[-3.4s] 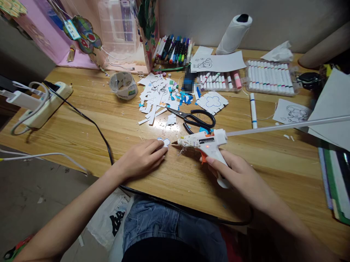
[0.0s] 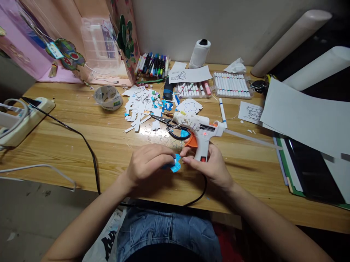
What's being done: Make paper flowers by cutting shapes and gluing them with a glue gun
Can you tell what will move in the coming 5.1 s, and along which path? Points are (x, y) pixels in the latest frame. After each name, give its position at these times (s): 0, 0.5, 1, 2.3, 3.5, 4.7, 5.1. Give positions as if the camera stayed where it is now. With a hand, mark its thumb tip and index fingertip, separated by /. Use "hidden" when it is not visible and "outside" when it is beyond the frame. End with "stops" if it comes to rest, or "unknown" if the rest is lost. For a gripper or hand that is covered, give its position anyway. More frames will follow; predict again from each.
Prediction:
white hot glue gun: (202, 132) (201, 132) (200, 133) (192, 134) (190, 136) (192, 134) (194, 133)
blue and white paper flower cutout: (175, 164) (174, 164) (176, 166) (149, 154) (173, 157) (176, 154) (178, 154)
left hand: (170, 163)/(174, 164) (170, 164)/(175, 164) (171, 166)/(176, 165) (155, 160)/(148, 149) (169, 151)/(170, 153) (171, 154)/(174, 148) (174, 155)/(176, 151)
right hand: (182, 158)/(185, 147) (181, 158)/(184, 153) (182, 158)/(184, 156) (181, 153)/(184, 154) (175, 159)/(181, 148) (177, 155)/(182, 147) (179, 154)/(183, 145)

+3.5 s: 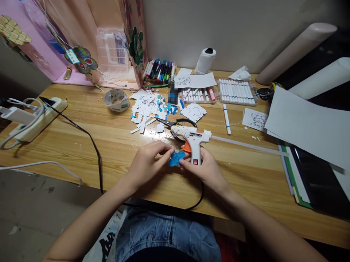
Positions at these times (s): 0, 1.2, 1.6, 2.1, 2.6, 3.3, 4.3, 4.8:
white hot glue gun: (194, 139) (196, 138) (198, 137) (199, 137) (198, 137) (201, 135) (197, 133) (202, 132)
blue and white paper flower cutout: (177, 159) (179, 156) (181, 157) (182, 157) (182, 157) (183, 155) (181, 154) (184, 151)
left hand: (173, 152)/(174, 155) (175, 156)/(178, 150) (178, 157)/(180, 153) (178, 156)/(179, 154) (175, 155)/(177, 155) (161, 127)/(161, 125) (182, 141)/(179, 145) (143, 117)/(143, 126)
right hand: (179, 160)/(184, 151) (181, 157)/(186, 149) (183, 156)/(187, 148) (183, 156)/(187, 147) (182, 156)/(187, 147) (184, 153)/(191, 149) (182, 152)/(188, 146) (185, 150)/(192, 146)

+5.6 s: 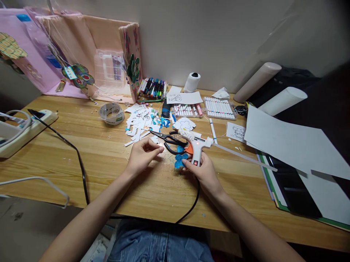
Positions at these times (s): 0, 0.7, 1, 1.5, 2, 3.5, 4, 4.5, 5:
left hand: (165, 148)/(159, 147) (156, 141)/(153, 137) (156, 142)/(153, 137) (152, 139)/(155, 144) (161, 144)/(158, 148) (159, 143)/(156, 143) (160, 146)/(154, 147) (179, 167)/(173, 159) (174, 160)/(174, 166)

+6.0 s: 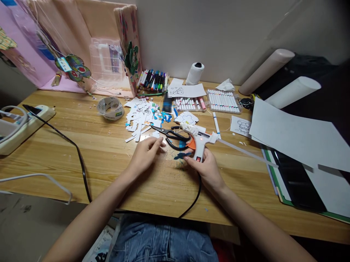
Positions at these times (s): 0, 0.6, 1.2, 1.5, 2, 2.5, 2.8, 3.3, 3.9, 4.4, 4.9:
blue and white paper flower cutout: (182, 156) (174, 151) (177, 154) (174, 153) stops
left hand: (164, 139)/(166, 147) (173, 147)/(166, 156) (176, 150)/(171, 159) (178, 153)/(174, 155) (180, 157)/(175, 159) (179, 158)/(175, 159) (179, 153)/(173, 161) (180, 155)/(178, 161) (178, 154)/(177, 158) (179, 156)/(176, 158) (179, 155)/(175, 149)
right hand: (183, 156)/(187, 147) (188, 152)/(190, 142) (183, 157)/(186, 148) (183, 157)/(185, 152) (182, 159)/(184, 155) (182, 159)/(183, 152) (182, 158)/(184, 151) (182, 157)/(184, 147) (180, 158)/(184, 154) (181, 160)/(183, 151) (181, 159)/(184, 149)

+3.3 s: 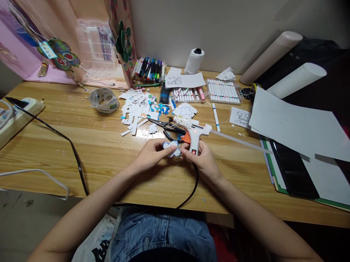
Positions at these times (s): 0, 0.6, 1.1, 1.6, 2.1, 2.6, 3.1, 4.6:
left hand: (178, 147)/(176, 153) (176, 147)/(175, 150) (177, 149)/(174, 150) (177, 148)/(173, 142) (176, 146)/(176, 138) (176, 148)/(177, 139) (179, 153)/(177, 148) (176, 146)/(172, 147)

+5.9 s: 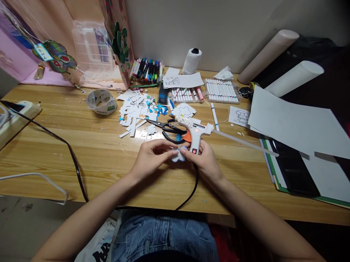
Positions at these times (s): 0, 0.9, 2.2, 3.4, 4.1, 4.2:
white hot glue gun: (196, 132) (193, 133) (197, 131) (199, 132) (194, 134) (193, 138)
blue and white paper flower cutout: (178, 154) (176, 154) (177, 150) (147, 157) (150, 154) (151, 154)
left hand: (179, 154)/(178, 148) (175, 147)/(174, 152) (173, 146)/(172, 152) (149, 151)/(158, 156) (153, 153)/(153, 156) (154, 153)/(153, 156)
right hand: (181, 149)/(184, 139) (179, 151)/(182, 142) (181, 149)/(185, 140) (187, 143)/(186, 145) (185, 151)/(189, 154) (186, 154)/(191, 157)

